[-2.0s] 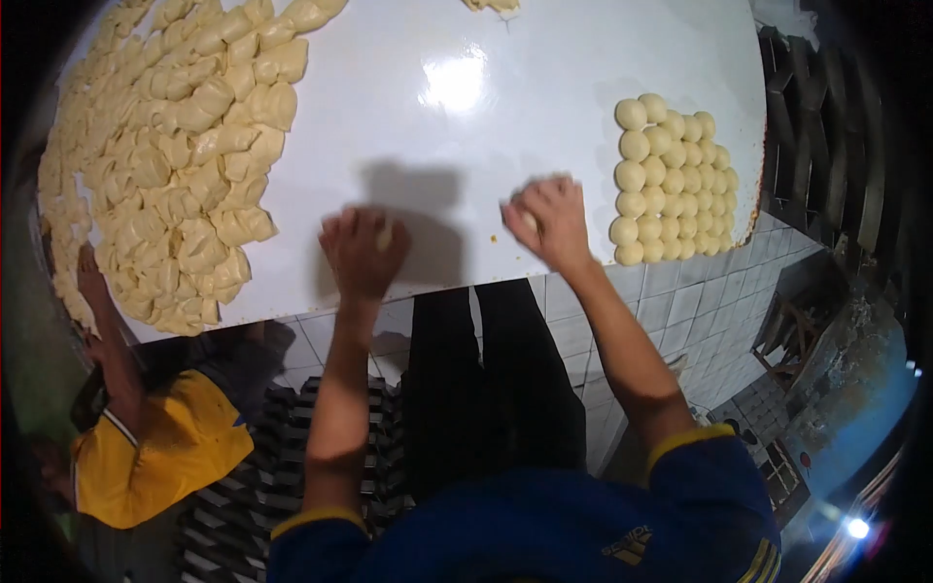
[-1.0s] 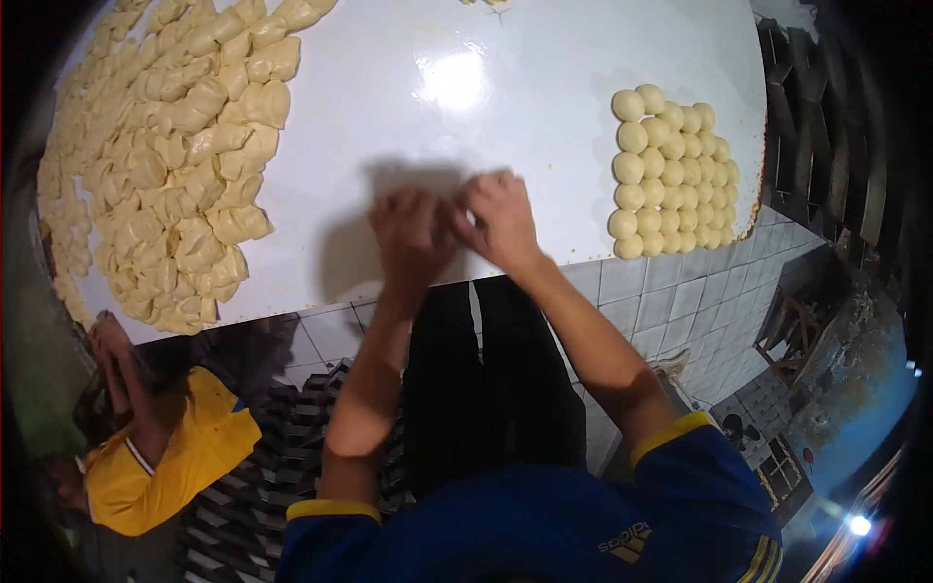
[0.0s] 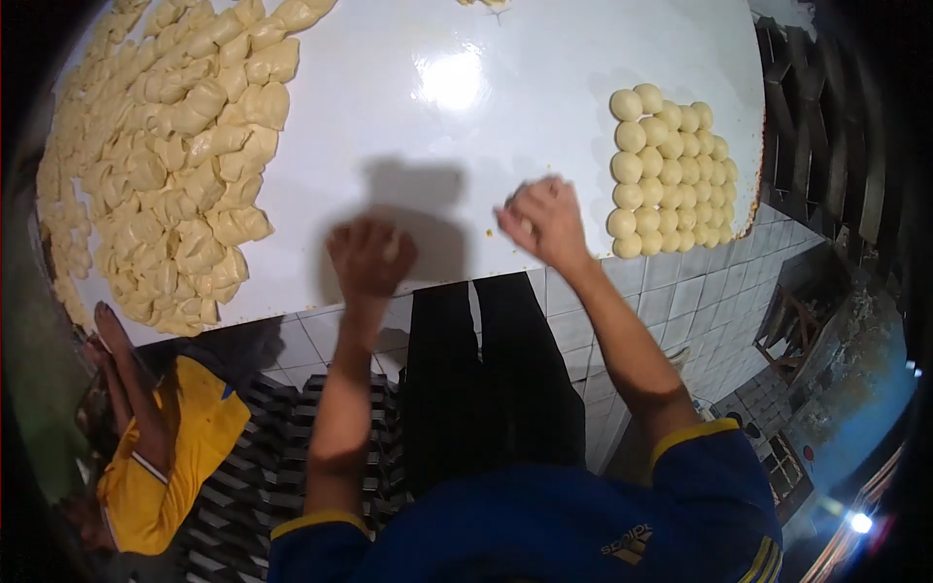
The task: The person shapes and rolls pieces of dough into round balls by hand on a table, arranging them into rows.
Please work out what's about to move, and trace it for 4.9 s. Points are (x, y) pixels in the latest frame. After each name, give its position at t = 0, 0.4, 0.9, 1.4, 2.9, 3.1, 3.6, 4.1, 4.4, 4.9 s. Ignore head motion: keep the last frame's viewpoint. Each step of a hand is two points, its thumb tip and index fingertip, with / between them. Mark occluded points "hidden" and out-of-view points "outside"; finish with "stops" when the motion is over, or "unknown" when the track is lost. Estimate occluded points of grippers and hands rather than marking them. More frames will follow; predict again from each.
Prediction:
round dough ball: (531, 223) (536, 223) (522, 191) (482, 204) (536, 203) (494, 232) (519, 243) (548, 209) (513, 237) (536, 226)
round dough ball: (382, 249) (389, 250) (388, 220) (428, 216) (389, 235) (391, 236) (398, 240) (403, 243) (410, 244) (422, 247)
left hand: (402, 235)/(394, 230) (415, 241)/(407, 236) (401, 207)/(396, 204) (443, 195)/(434, 196) (401, 216)/(393, 219) (455, 222)/(447, 226) (439, 239)/(432, 240) (408, 227)/(400, 229) (459, 230)/(455, 227) (425, 228)/(420, 227)
right hand: (500, 214)/(516, 218) (504, 213)/(518, 218) (490, 179)/(504, 183) (456, 193)/(467, 196) (508, 190)/(521, 195) (464, 226)/(477, 224) (493, 227)/(507, 226) (519, 196)/(532, 203) (487, 230)/(502, 231) (507, 219)/(522, 222)

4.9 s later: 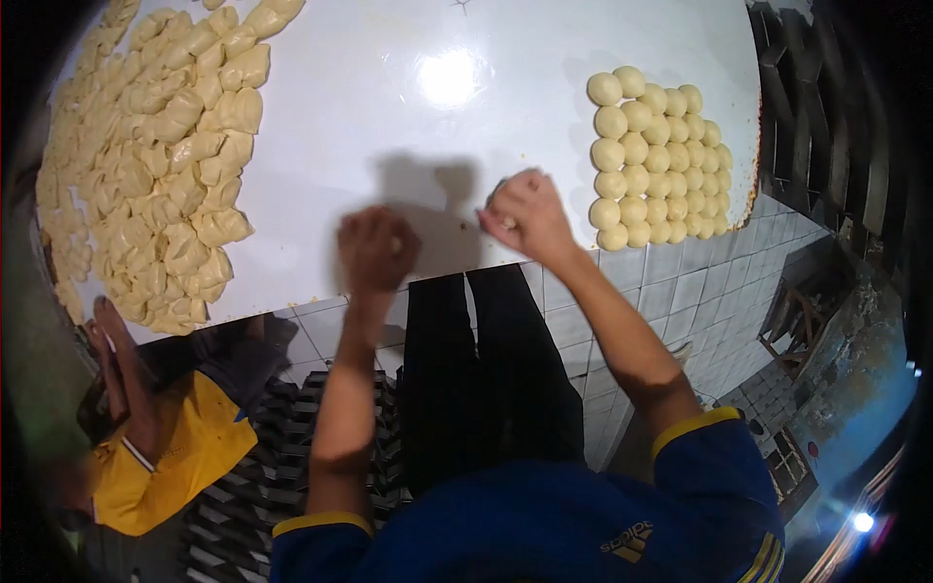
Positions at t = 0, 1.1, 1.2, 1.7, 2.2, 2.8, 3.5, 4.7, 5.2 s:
round dough ball: (513, 219) (478, 188) (489, 197) (575, 91) stops
round dough ball: (388, 243) (420, 195) (413, 214) (427, 189) (586, 119) stops
soft dough piece: hidden hidden hidden hidden hidden hidden (143, 293) (231, 295) (369, 233)
soft dough piece: hidden hidden hidden hidden hidden hidden hidden (326, 266) (478, 209)
left hand: (400, 224)/(394, 223) (434, 184)/(430, 179) (427, 205)/(422, 189) (444, 201)/(436, 167) (592, 143)/(581, 112) (303, 279)/(278, 266) (141, 286)/(134, 284) (241, 300)/(216, 289) (379, 230)/(371, 216)
right hand: (481, 212)/(496, 214) (452, 177)/(464, 174) (470, 200)/(471, 175) (576, 108)/(579, 77) (619, 152)/(633, 129) (582, 130)/(585, 102) (379, 204)/(368, 192) (311, 256)/(294, 252) (467, 222)/(467, 180)

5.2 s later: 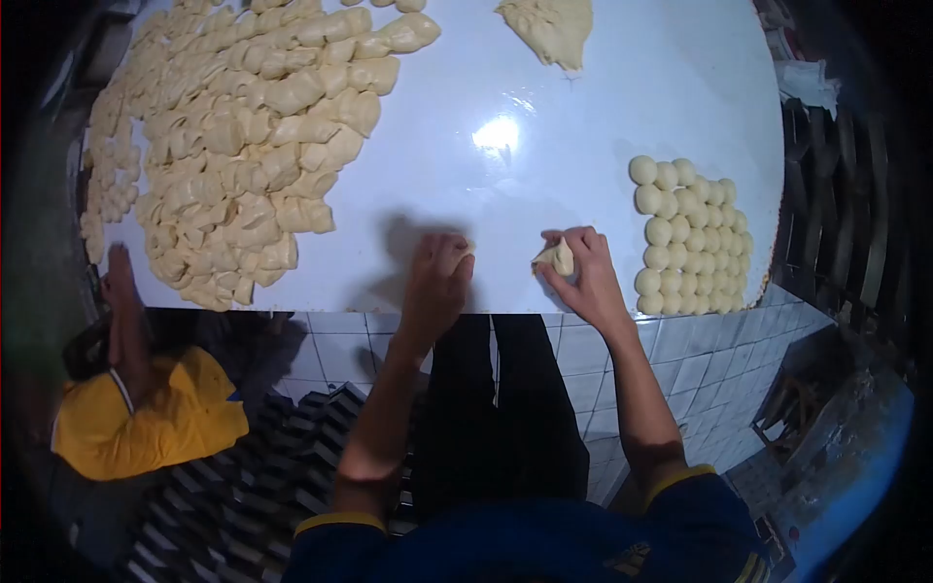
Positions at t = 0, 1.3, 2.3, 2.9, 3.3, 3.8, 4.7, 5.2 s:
soft dough piece: (459, 258) (415, 266) (469, 240) (451, 300) (443, 288) (434, 272) (440, 246) (483, 236)
soft dough piece: (557, 258) (571, 264) (533, 238) (551, 292) (545, 294) (575, 265) (579, 234) (545, 235)
left hand: (471, 258)/(464, 244) (433, 258)/(416, 250) (482, 231)/(473, 226) (475, 286)/(465, 278) (484, 287)/(476, 281) (450, 259)/(445, 259) (462, 233)/(453, 229) (497, 229)/(493, 225)
right hand: (546, 267)/(552, 231) (551, 252)/(562, 253) (512, 227)/(522, 225) (525, 285)/(536, 283) (519, 288)/(530, 284) (551, 255)/(563, 259) (554, 215)/(564, 223) (521, 221)/(533, 226)

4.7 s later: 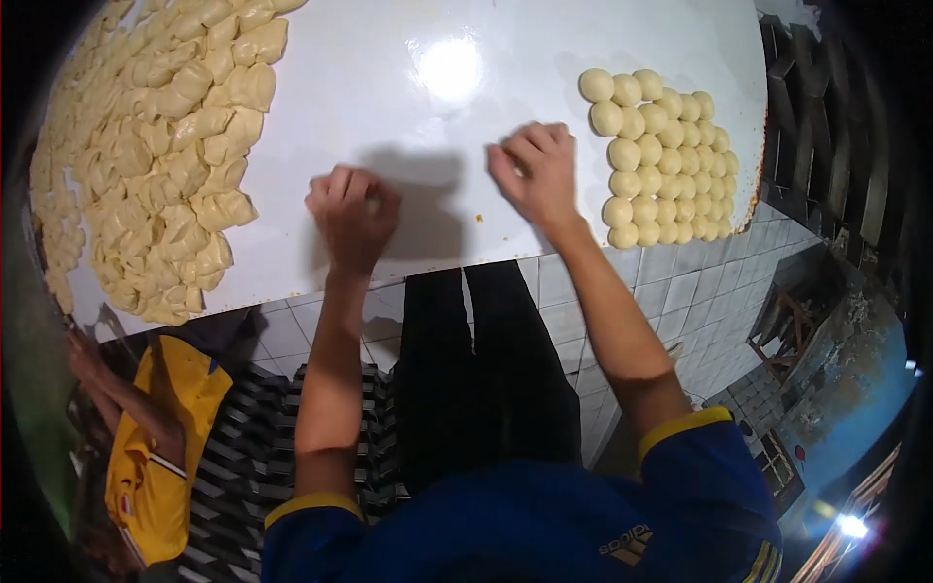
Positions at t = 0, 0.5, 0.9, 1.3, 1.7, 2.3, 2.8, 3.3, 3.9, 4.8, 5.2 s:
soft dough piece: (367, 208) (412, 188) (408, 182) (405, 183) (385, 183) (385, 213) (385, 237) (370, 209) hidden hidden hidden
soft dough piece: (525, 168) (483, 175) (488, 169) (501, 164) (510, 157) (492, 221) (531, 213) (534, 178) (488, 210) (510, 225) (505, 226)
left hand: (389, 189)/(378, 187) (427, 177)/(421, 174) (425, 170)/(418, 168) (422, 173)/(413, 172) (402, 171)/(394, 166) (443, 209)/(434, 211) (412, 227)/(402, 223) (389, 198)/(382, 198) (450, 210)/(446, 206) (439, 223)/(431, 222) (441, 216)/(439, 211)
right hand: (492, 150)/(504, 158) (453, 164)/(467, 167) (461, 159)/(474, 160) (469, 150)/(481, 152) (478, 139)/(494, 146) (462, 210)/(477, 210) (498, 202)/(515, 207) (501, 163)/(517, 172) (458, 204)/(474, 206) (478, 212)/(494, 211) (471, 221)/(486, 217)

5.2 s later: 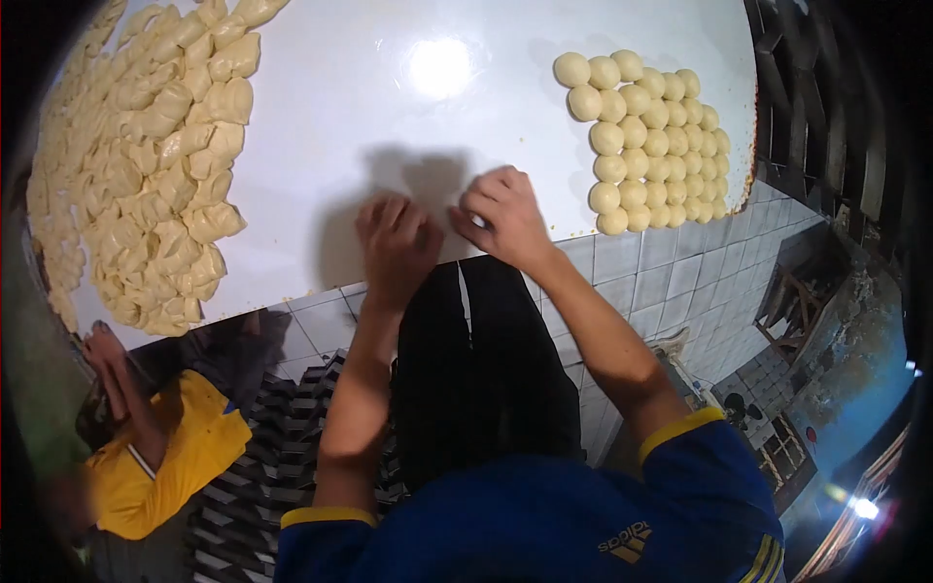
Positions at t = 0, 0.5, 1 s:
soft dough piece: hidden (379, 232) (363, 204)
soft dough piece: (487, 219) (517, 207) (514, 165)
left hand: (423, 213)/(420, 208) (392, 217)/(383, 217) (375, 188)/(369, 188)
right hand: (453, 216)/(467, 211) (485, 200)/(501, 200) (480, 156)/(500, 161)

